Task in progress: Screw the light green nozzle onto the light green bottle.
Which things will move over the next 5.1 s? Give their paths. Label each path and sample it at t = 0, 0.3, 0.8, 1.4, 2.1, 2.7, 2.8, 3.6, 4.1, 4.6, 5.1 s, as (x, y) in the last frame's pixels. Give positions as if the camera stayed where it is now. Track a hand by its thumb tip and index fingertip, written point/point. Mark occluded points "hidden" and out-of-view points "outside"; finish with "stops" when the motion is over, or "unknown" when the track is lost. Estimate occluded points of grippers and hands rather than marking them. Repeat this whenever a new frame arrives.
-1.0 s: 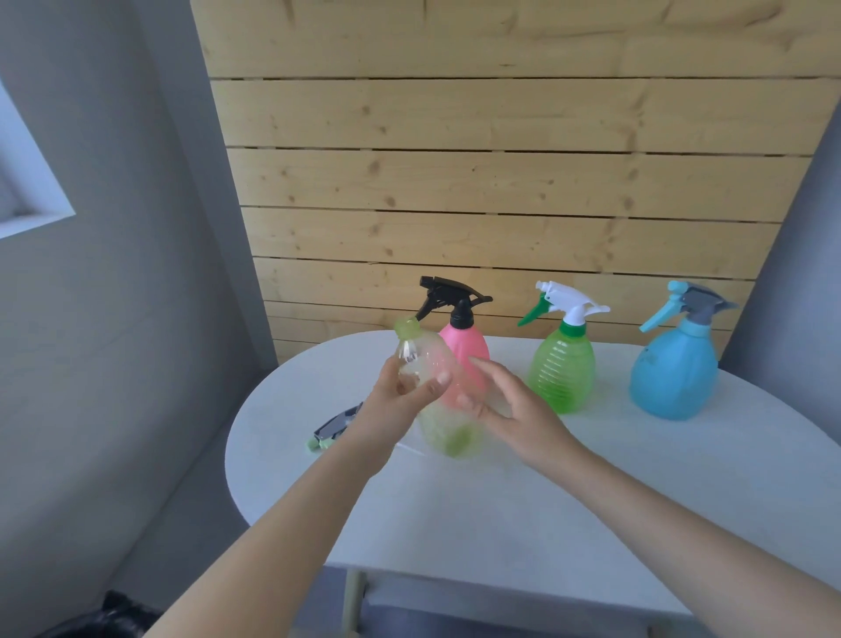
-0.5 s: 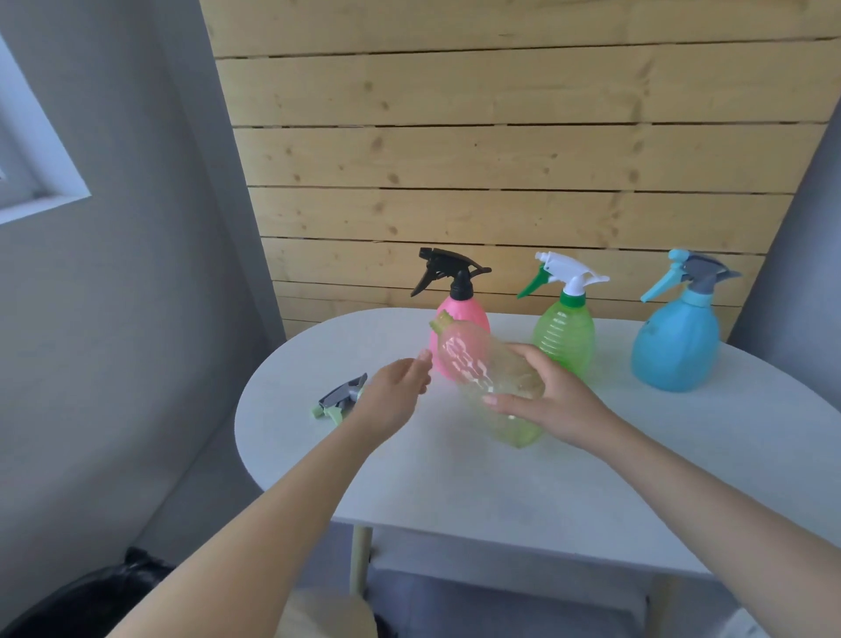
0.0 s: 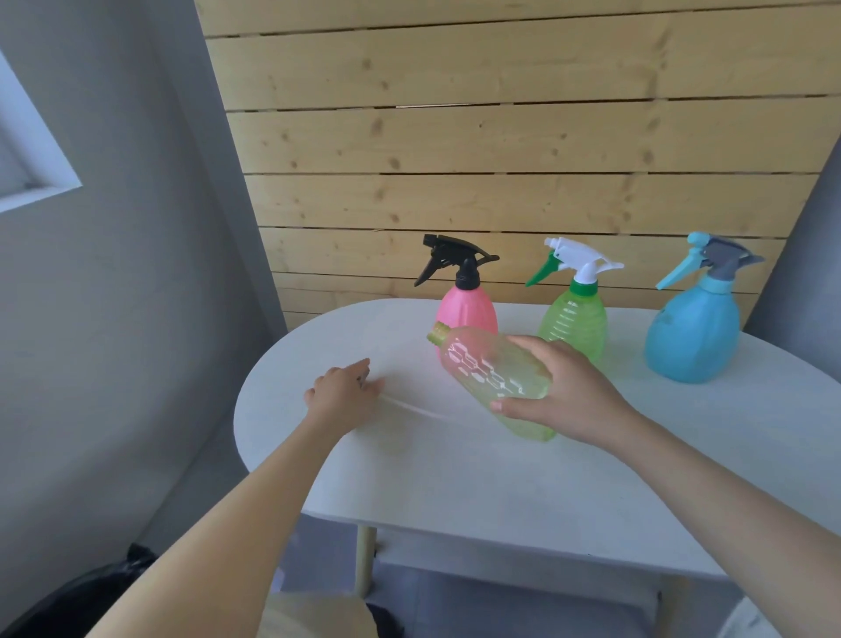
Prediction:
translucent light green bottle: (499, 379) (548, 379) (622, 391) (627, 389) (587, 398) (571, 390) (571, 396) (562, 390) (564, 384) (567, 391) (570, 399)
light green and grey spray nozzle: (342, 389) (364, 387) (369, 376) (370, 372) (407, 375) (455, 404) (455, 404) (456, 397) (454, 396) (454, 396) (454, 403)
left hand: (378, 379)/(374, 377) (400, 379)/(363, 380) (399, 357)/(387, 357) (395, 355)/(388, 348) (441, 356)/(419, 332) (492, 395)/(478, 380) (496, 398)/(482, 381) (500, 400)/(482, 384) (493, 388)/(482, 377) (498, 396)/(479, 375) (495, 407)/(481, 384)
right hand: (494, 403)/(500, 334) (547, 412)/(542, 334) (643, 429)/(613, 351) (648, 428)/(618, 347) (605, 434)/(577, 353) (590, 428)/(565, 348) (589, 433)/(563, 351) (622, 395)/(594, 349) (618, 369)/(589, 351) (625, 352)/(580, 371) (639, 337)/(581, 392)

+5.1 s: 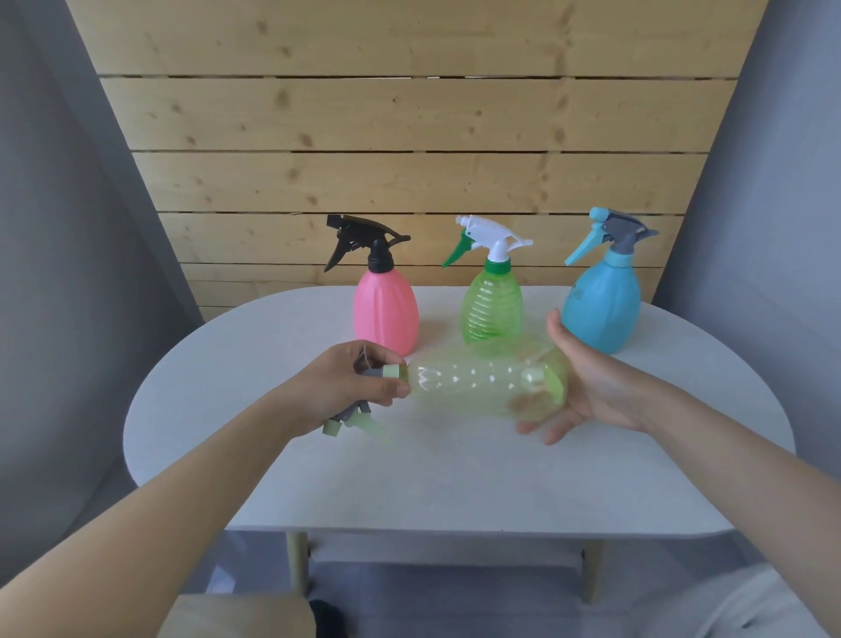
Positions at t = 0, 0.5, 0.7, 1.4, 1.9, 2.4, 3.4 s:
translucent light green bottle: (484, 378) (489, 377) (481, 374) (476, 370) (469, 374) (429, 341) (281, 309)
light green and grey spray nozzle: (356, 392) (361, 388) (354, 386) (350, 376) (342, 374) (305, 298) (256, 210)
left hand: (408, 391)/(396, 369) (418, 387)/(402, 362) (407, 382)/(396, 363) (405, 374)/(388, 361) (400, 365)/(392, 346) (344, 305)/(299, 294) (290, 314)/(267, 285)
right hand: (544, 312)/(495, 369) (538, 316)/(513, 394) (526, 337)/(495, 339) (509, 332)/(500, 360) (498, 331)/(484, 378) (467, 346)/(449, 345) (291, 343)/(306, 311)

